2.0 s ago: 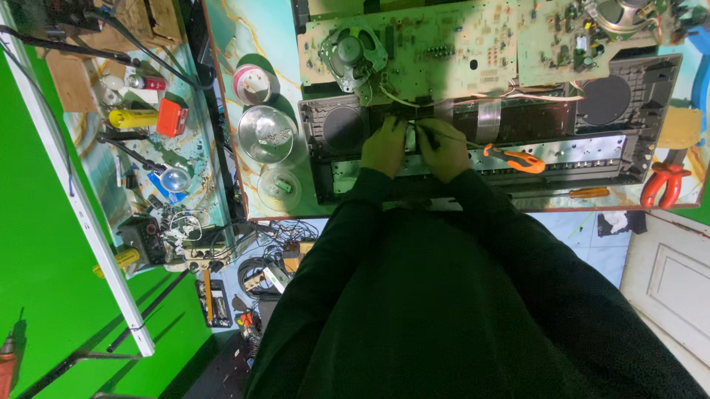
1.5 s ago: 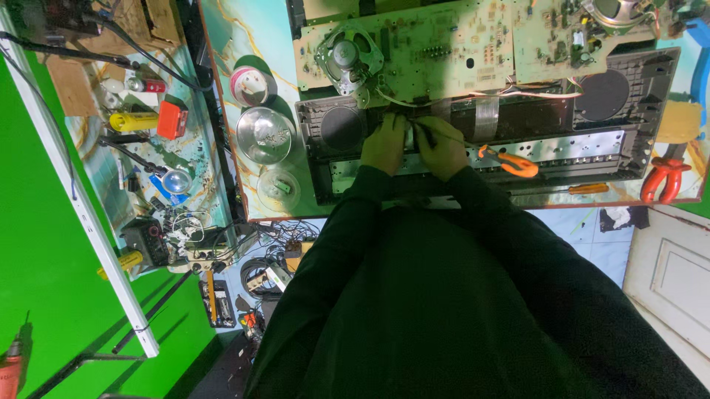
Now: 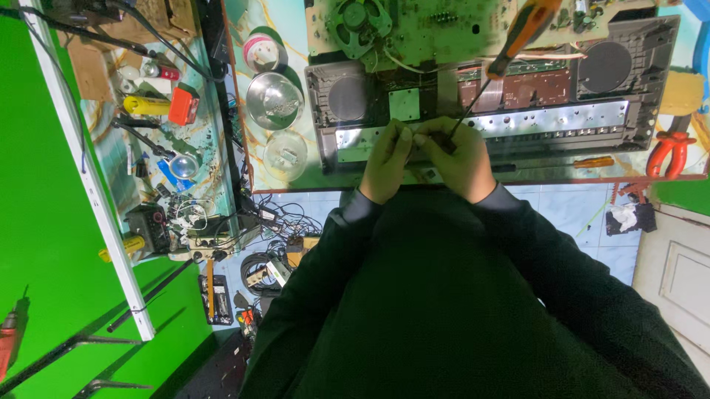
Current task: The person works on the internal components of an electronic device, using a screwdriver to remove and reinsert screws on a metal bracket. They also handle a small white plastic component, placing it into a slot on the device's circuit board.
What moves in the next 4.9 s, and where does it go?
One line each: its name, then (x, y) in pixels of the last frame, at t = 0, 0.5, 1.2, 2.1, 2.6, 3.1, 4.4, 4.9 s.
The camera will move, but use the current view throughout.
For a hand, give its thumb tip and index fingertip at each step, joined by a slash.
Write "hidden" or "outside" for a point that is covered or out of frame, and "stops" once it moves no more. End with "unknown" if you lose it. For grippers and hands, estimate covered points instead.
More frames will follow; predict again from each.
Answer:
orange and black handled screwdriver: (501, 67) (361, 112) (341, 133) (363, 152) (365, 152) (386, 149) (499, 105) (460, 107)
left hand: (407, 133)/(413, 144) (375, 175)/(378, 158) (333, 182)/(337, 182) (343, 195)/(342, 198) (343, 195)/(341, 199) (350, 189)/(356, 192) (394, 121)/(390, 107) (398, 119)/(394, 103)
right hand: (421, 140)/(419, 133) (377, 181)/(375, 167) (378, 203)/(379, 201) (379, 180)/(375, 169) (380, 177)/(379, 170) (383, 182)/(384, 174) (418, 100)/(417, 94) (406, 97)/(403, 90)

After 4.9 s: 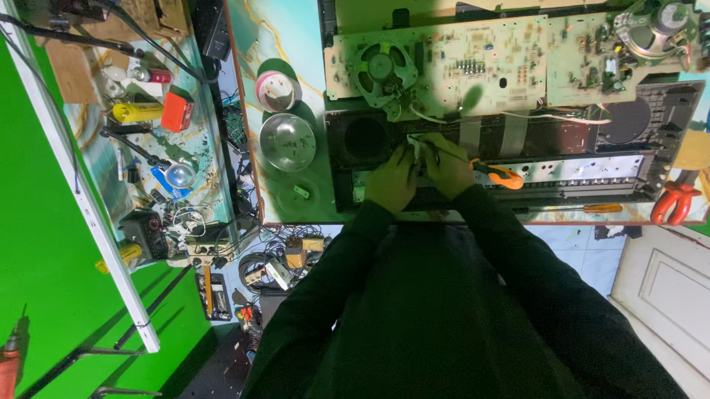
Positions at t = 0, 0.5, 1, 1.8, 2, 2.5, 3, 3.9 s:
orange and black handled screwdriver: (481, 167) (484, 168) (470, 152) (436, 159) (434, 159) (441, 173) (435, 176) (433, 183)
left hand: (415, 170)/(411, 151) (415, 169)/(410, 147) (413, 169)/(409, 149) (436, 167)/(444, 147) (430, 163)/(443, 144) (438, 175)/(445, 159) (430, 179)/(444, 157) (423, 180)/(434, 162)
right hand: (425, 150)/(423, 141) (424, 149)/(425, 141) (423, 153)/(422, 144) (421, 162)/(418, 146) (450, 164)/(447, 142) (431, 172)/(438, 151) (423, 184)/(439, 174) (433, 193)/(426, 177)

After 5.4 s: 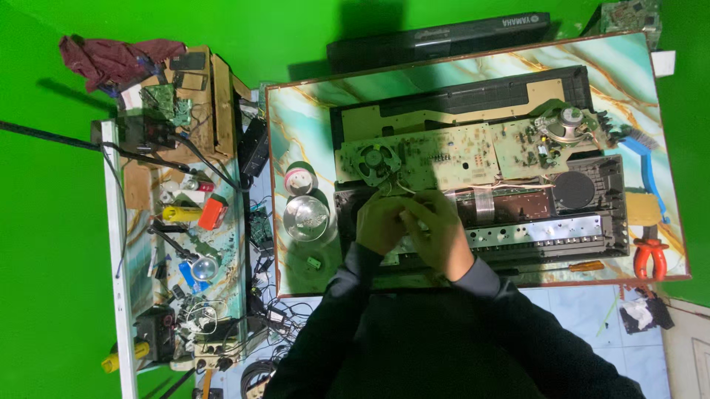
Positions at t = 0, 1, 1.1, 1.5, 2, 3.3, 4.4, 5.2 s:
orange and black handled screwdriver: (408, 217) (406, 216) (404, 218) (405, 209) (409, 202) (410, 208) (415, 221) (453, 219)
left hand: (406, 210)/(412, 199) (411, 217)/(414, 201) (407, 216)/(414, 200) (406, 209)/(410, 195) (411, 207)/(409, 191) (411, 219)/(412, 204) (419, 229)/(409, 210) (396, 252)/(396, 227)
right hand: (409, 212)/(407, 196) (401, 219)/(401, 203) (403, 217)/(399, 202) (406, 209)/(402, 192) (406, 204)/(405, 186) (411, 210)/(407, 186) (436, 209)/(426, 188) (406, 224)/(403, 216)

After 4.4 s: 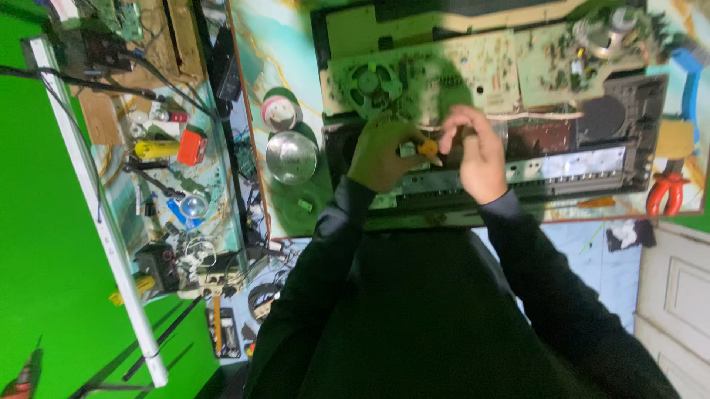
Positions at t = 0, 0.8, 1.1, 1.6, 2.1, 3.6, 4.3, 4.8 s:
orange and black handled screwdriver: (427, 147) (471, 140) (479, 139) (469, 143) (490, 157) (487, 152) stops
left hand: (432, 157)/(421, 134) (404, 178)/(404, 150) (410, 178)/(404, 150) (408, 175)/(403, 151) (405, 156)/(405, 147) (411, 147)/(413, 134) (406, 157)/(399, 143) (406, 156)/(399, 144)
right hand: (454, 132)/(443, 105) (416, 147)/(412, 138) (414, 145)/(414, 139) (412, 149)/(414, 145) (422, 151)/(422, 145) (426, 149)/(427, 142) (419, 149)/(419, 143) (418, 151)/(419, 145)

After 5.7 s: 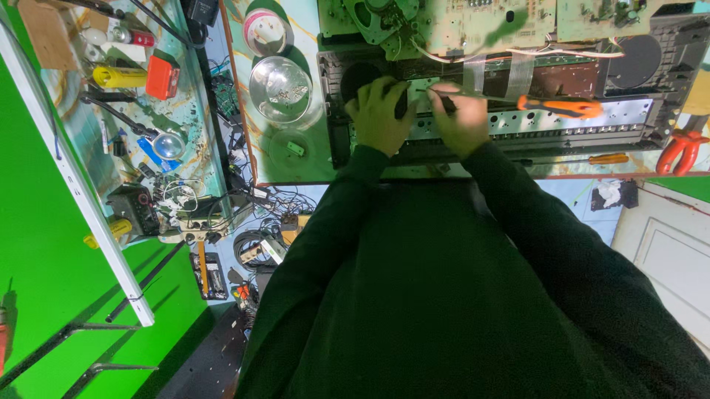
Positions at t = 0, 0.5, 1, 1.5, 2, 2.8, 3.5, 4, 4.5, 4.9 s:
orange and black handled screwdriver: (529, 103) (596, 162) (577, 221) (541, 254) (537, 318) hidden hidden hidden hidden hidden
left hand: (414, 106)/(406, 86) (400, 126)/(415, 117) (390, 152)/(397, 149) (434, 225)/(442, 219) (464, 303)/(472, 298) (390, 280)/(388, 274) (389, 232)/(378, 225) (391, 168)/(395, 159) (349, 152)/(357, 150) (321, 159)/(338, 160)
right hand: (432, 94)/(431, 91) (434, 134)/(429, 131) (440, 170)/(434, 164) (455, 222)/(442, 216) (469, 280)/(454, 279) (401, 290)/(402, 285) (388, 242)/(392, 231) (422, 165)/(423, 164) (411, 144)/(408, 141) (404, 150)/(404, 144)

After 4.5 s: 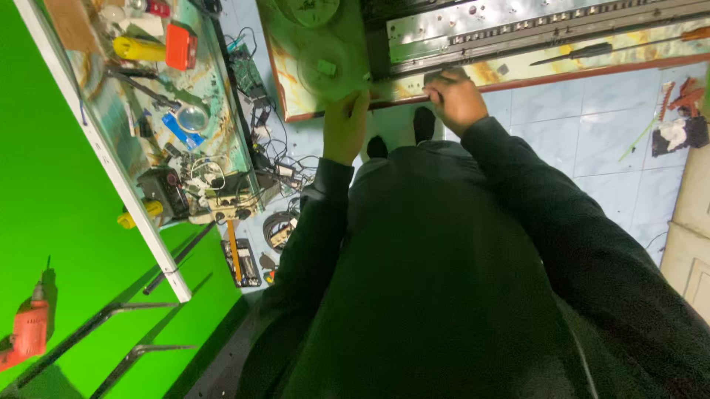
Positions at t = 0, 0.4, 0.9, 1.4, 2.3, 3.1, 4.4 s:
orange and black handled screwdriver: hidden hidden (326, 196) (453, 175) outside outside outside
left hand: (364, 95)/(373, 96) (335, 99)/(353, 103) (296, 104)/(321, 112) (349, 95)/(342, 71) outside outside outside
right hand: (430, 89)/(427, 87) (423, 95)/(422, 89) (427, 107)/(426, 105) (450, 185)/(450, 161) outside outside outside

